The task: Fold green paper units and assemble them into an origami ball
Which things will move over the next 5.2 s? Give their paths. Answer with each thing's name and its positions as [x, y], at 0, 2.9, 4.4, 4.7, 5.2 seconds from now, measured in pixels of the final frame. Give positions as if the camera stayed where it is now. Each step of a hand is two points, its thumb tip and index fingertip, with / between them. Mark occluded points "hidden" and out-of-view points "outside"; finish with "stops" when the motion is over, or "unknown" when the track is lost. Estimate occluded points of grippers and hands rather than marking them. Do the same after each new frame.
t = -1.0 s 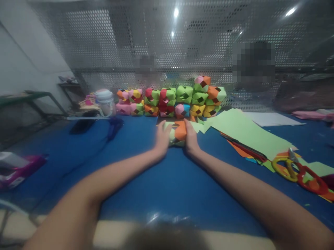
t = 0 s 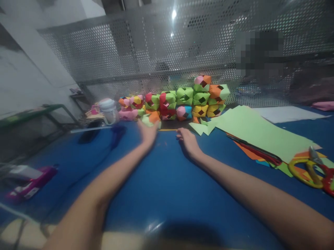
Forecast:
pale green paper square: [198, 128] [178, 143] [174, 152] stops
folded pale green paper triangle: [209, 128] [206, 128] [202, 163] stops
left hand: [159, 123]/[139, 116] [168, 140]/[169, 142] [173, 142]/[172, 146] stops
right hand: [181, 128]/[176, 132] [212, 128]/[208, 120] [191, 120]/[193, 121] [196, 125]/[198, 124] [197, 134]/[196, 133]

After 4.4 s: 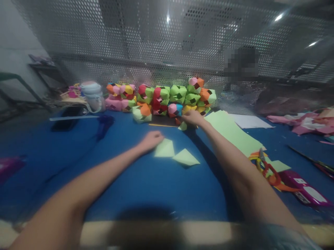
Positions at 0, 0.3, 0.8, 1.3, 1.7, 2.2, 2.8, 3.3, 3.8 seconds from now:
pale green paper square: [165, 149] [166, 148] [166, 148] [168, 147] [171, 145] [169, 142] [184, 149] [183, 157] [181, 158]
folded pale green paper triangle: [186, 158] [186, 158] [186, 158] [186, 161] [184, 159] [192, 149] [203, 142] stops
left hand: [163, 138]/[161, 142] [163, 138]/[162, 142] [164, 137]/[159, 141] [166, 137]/[163, 142] [165, 136]/[165, 138] [162, 134]/[161, 136] [173, 144]/[172, 147] [176, 146]/[175, 146] [173, 149]/[174, 149]
right hand: [180, 118]/[181, 120] [184, 124]/[186, 122] [184, 132]/[184, 131] [190, 159]/[184, 156] [182, 160]/[181, 151] [193, 153]/[189, 148] [193, 145]/[189, 147] [188, 154]/[188, 154] [189, 152]/[189, 153]

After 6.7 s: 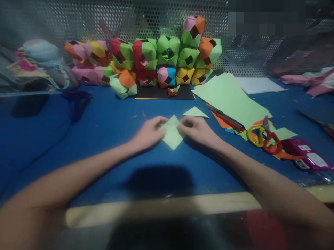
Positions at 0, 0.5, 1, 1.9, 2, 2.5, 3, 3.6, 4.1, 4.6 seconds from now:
pale green paper square: [173, 132] [171, 139] [169, 141] [169, 141] [169, 141] [169, 140] [170, 141] [169, 140] [172, 141] [177, 142]
left hand: [163, 132]/[170, 124] [161, 133]/[163, 135] [158, 134]/[160, 136] [156, 135]/[160, 138] [156, 135]/[160, 138] [155, 135]/[160, 137] [164, 137]/[159, 138] [171, 145]/[161, 137] [170, 145]/[167, 137] [173, 146]/[170, 147]
right hand: [178, 127]/[179, 128] [180, 134]/[175, 133] [178, 138]/[175, 141] [178, 143]/[175, 144] [178, 143]/[175, 144] [178, 143]/[176, 145] [178, 143]/[176, 144] [178, 144]/[175, 143] [181, 144]/[179, 144] [194, 141]/[192, 148]

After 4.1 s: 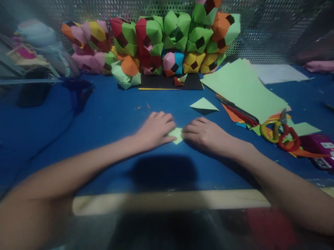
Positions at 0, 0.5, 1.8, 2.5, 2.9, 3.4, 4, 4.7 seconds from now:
pale green paper square: [176, 134] [182, 135] [180, 134] [181, 124] [181, 129] [178, 135] stops
left hand: [175, 138]/[171, 130] [178, 139]/[175, 140] [172, 137]/[171, 129] [170, 126]/[169, 125] [168, 124]/[169, 125] [167, 126]/[171, 128] [168, 129]/[170, 132] [176, 141]/[169, 134]
right hand: [187, 137]/[184, 137] [201, 135]/[198, 142] [201, 136]/[202, 139] [188, 124]/[192, 128] [191, 130]/[196, 133] [190, 132]/[181, 131] [186, 134]/[180, 134] [187, 135]/[184, 137]

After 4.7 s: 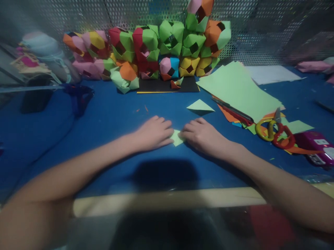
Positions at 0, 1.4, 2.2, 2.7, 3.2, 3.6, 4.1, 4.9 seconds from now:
pale green paper square: [177, 138] [179, 137] [180, 137] [179, 137] [179, 136] [179, 128] [178, 130] [175, 138]
left hand: [174, 141]/[167, 135] [176, 143]/[171, 136] [176, 144]/[167, 137] [175, 143]/[166, 136] [174, 132]/[172, 133] [168, 126]/[167, 128] [166, 126]/[169, 121] [168, 131]/[175, 132]
right hand: [185, 136]/[182, 138] [190, 133]/[186, 133] [200, 140]/[199, 145] [193, 145]/[193, 150] [196, 127]/[197, 129] [188, 129]/[186, 113] [188, 132]/[183, 111] [183, 135]/[177, 134]

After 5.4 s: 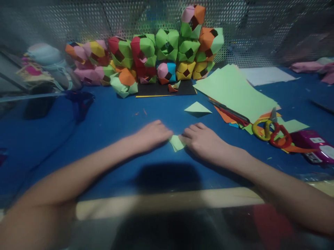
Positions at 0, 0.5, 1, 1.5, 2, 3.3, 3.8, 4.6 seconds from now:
pale green paper square: [177, 142] [179, 142] [175, 138] [177, 129] [173, 132] [176, 139] [177, 139] [174, 137]
left hand: [169, 137]/[167, 140] [169, 137]/[166, 139] [166, 131]/[168, 130] [172, 126]/[170, 117] [169, 132]/[172, 125] [174, 133]/[178, 136] [177, 134]/[175, 140] [169, 131]/[170, 130]
right hand: [186, 140]/[185, 141] [194, 142]/[195, 147] [181, 145]/[187, 140] [181, 129]/[185, 138] [180, 130]/[179, 133] [179, 130]/[184, 133] [179, 130]/[180, 135] [179, 133]/[179, 130]

